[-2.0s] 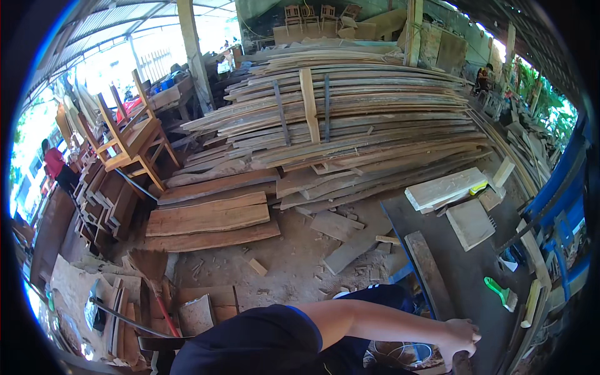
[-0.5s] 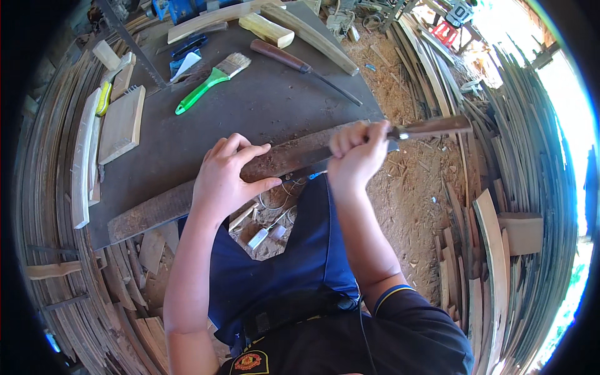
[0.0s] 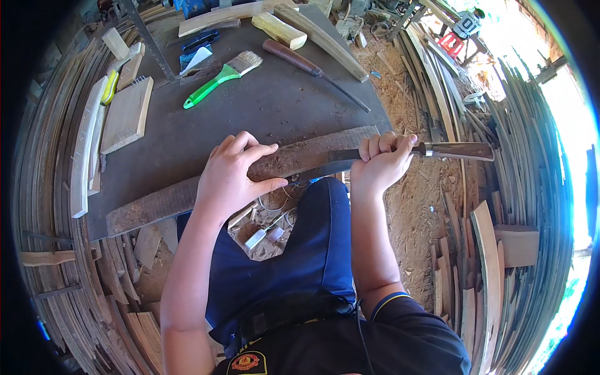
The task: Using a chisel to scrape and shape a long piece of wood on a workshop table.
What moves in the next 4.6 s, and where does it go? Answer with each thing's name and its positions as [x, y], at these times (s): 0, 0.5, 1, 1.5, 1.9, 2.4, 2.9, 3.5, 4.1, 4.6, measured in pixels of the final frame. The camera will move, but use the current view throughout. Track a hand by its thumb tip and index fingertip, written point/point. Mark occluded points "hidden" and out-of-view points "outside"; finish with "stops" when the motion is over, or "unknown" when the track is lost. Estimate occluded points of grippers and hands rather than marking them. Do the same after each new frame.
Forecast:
long dark wooden plank: [244, 173] [247, 170] [246, 173] [239, 178] [234, 179] [227, 183] [227, 183] [222, 182] [218, 184] [207, 186]
flat chisel with wooden handle and shiny ferrule: [414, 149] [416, 148] [396, 138] [387, 126] [392, 121] [391, 117] [378, 127] [413, 134] [397, 140] [405, 133]
left hand: [283, 183]/[275, 149] [280, 183]/[272, 148] [280, 181]/[272, 148] [279, 182]/[270, 149] [280, 181]/[273, 148] [281, 181]/[272, 148] [287, 167]/[265, 134] [224, 132]/[237, 122] [219, 127]/[242, 121] [205, 124]/[231, 118]
right hand: [416, 135]/[396, 149] [418, 134]/[400, 146] [399, 125]/[381, 139] [386, 111]/[366, 130] [397, 107]/[378, 124] [387, 101]/[370, 119] [386, 113]/[366, 137] [420, 121]/[398, 140] [400, 121]/[375, 140] [404, 113]/[384, 132]

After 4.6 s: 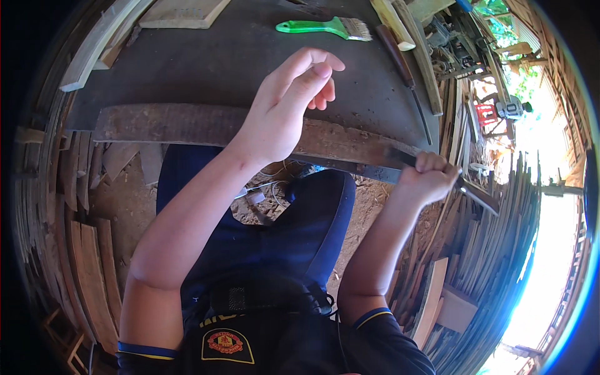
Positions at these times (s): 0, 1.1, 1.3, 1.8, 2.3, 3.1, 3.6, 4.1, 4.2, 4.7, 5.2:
long dark wooden plank: [270, 129] [274, 133] [272, 132] [272, 134] [277, 135] [278, 134] [287, 134] [290, 133] [292, 132] [281, 133] [283, 135]
flat chisel with wooden handle and shiny ferrule: [452, 178] [441, 151] [449, 158] [435, 148] [440, 158] [435, 166] [433, 158] [420, 143] [414, 116] [433, 120] [434, 130]
left hand: [323, 63]/[340, 74] [311, 63]/[330, 73] [306, 62]/[326, 72] [305, 63]/[324, 71] [303, 65]/[324, 73] [303, 61]/[327, 70] [300, 60]/[325, 69] [294, 59]/[319, 67] [286, 57]/[314, 64] [295, 59]/[319, 69] [297, 60]/[320, 69]
right hand: [459, 162]/[437, 168] [448, 137]/[428, 147] [457, 148]/[438, 155] [444, 135]/[424, 141] [449, 145]/[427, 156] [449, 157]/[426, 162] [446, 147]/[424, 155] [434, 127]/[409, 138] [419, 98]/[396, 114] [437, 104]/[418, 121] [439, 111]/[423, 126]

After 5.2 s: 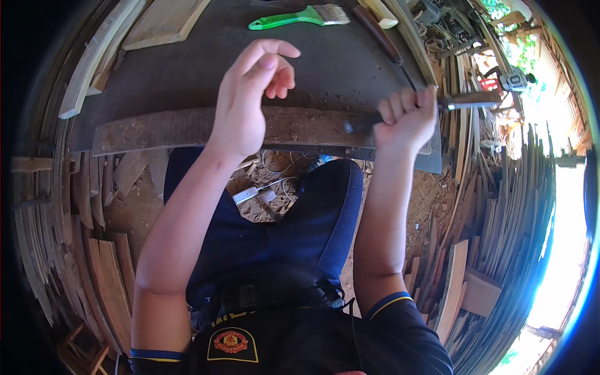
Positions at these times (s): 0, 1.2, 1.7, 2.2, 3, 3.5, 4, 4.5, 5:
long dark wooden plank: [266, 126] [253, 127] [282, 125] [295, 130] [300, 126] [300, 129] [363, 141] stops
flat chisel with wooden handle and shiny ferrule: [431, 105] [434, 108] [464, 158] [460, 167] [463, 164] [476, 162] [474, 184] [473, 180] [477, 173]
left hand: [266, 51]/[296, 57] [276, 51]/[300, 58] [278, 78]/[289, 71] [192, 148]/[178, 122] [208, 146]/[200, 105] [195, 162]/[185, 113] [301, 155]/[296, 114] stops
right hand: [433, 84]/[418, 102] [435, 84]/[420, 103] [472, 144]/[450, 156] [469, 157]/[451, 164] [473, 154]/[456, 160] [484, 154]/[473, 160] [480, 172]/[468, 176] [481, 167]/[463, 172] [482, 163]/[471, 169]

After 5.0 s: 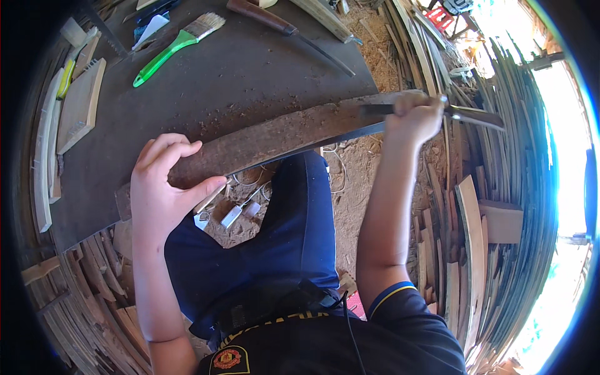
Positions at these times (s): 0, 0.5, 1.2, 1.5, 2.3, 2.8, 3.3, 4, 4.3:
long dark wooden plank: [277, 136] [268, 140] [276, 137] [268, 130] [256, 136] [264, 145] [266, 157] stops
flat chisel with wooden handle and shiny ferrule: [437, 110] [429, 100] [438, 100] [419, 95] [401, 133] [404, 139] [409, 139] [409, 136] [414, 128]
left hand: [217, 182]/[195, 149] [210, 185]/[188, 152] [215, 183]/[193, 151] [210, 179]/[187, 149] [180, 183]/[163, 157] [194, 180]/[178, 147] [196, 186]/[178, 158] stops
right hand: [440, 96]/[427, 108] [428, 86]/[416, 101] [434, 80]/[421, 94] [420, 79]/[406, 92] [382, 116]/[380, 121] [375, 126]/[380, 130] [381, 132]/[388, 135] [381, 132]/[388, 132] [393, 120]/[390, 119]

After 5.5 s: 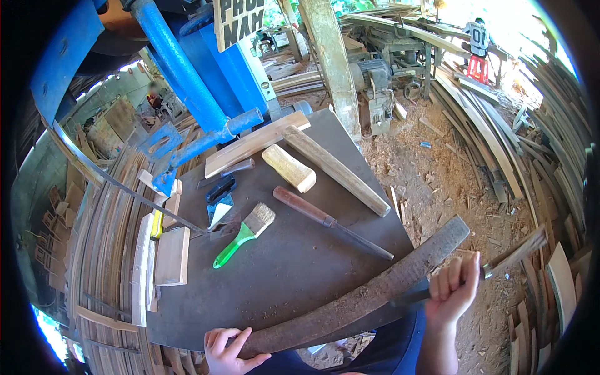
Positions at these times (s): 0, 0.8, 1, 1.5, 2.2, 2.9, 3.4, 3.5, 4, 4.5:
long dark wooden plank: [352, 306] [362, 313] [362, 313] [360, 312] [364, 314] [338, 321] [330, 323] [325, 323] [313, 326] [313, 328]
flat chisel with wooden handle and shiny ferrule: [476, 274] [491, 275] [486, 276] [486, 283] [482, 288] [496, 286] [477, 271] [468, 273] [466, 264] [481, 266]
left hand: [268, 353]/[249, 331] [278, 353]/[258, 329] [278, 353]/[258, 329] [278, 351]/[257, 328] [280, 352]/[262, 330] [286, 342]/[267, 320] stops
right hand: [482, 254]/[468, 276] [498, 255]/[482, 275] [492, 257]/[477, 276] [489, 264]/[472, 284] [484, 267]/[473, 286] [503, 258]/[480, 284] [488, 247]/[465, 275] [473, 248]/[451, 278] [468, 236]/[451, 264] [483, 242]/[469, 268]

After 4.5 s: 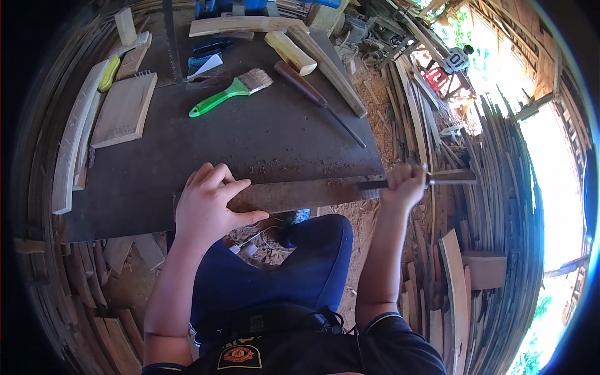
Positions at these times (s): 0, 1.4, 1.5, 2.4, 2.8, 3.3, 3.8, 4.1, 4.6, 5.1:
long dark wooden plank: [294, 194] [319, 195] [320, 194] [318, 194] [315, 194] [315, 190] [314, 191] [309, 192] stops
flat chisel with wooden handle and shiny ferrule: [422, 180] [441, 193] [436, 191] [442, 202] [432, 201] [433, 201] [430, 195] [434, 189] [436, 196] [428, 188]
right hand: [425, 165]/[414, 178] [444, 179]/[433, 184] [440, 178]/[430, 183] [442, 186]/[434, 192] [437, 187]/[424, 197] [438, 188]/[427, 195] [433, 180]/[424, 187] [436, 175]/[427, 184] [437, 180]/[428, 189] [431, 173]/[420, 183]

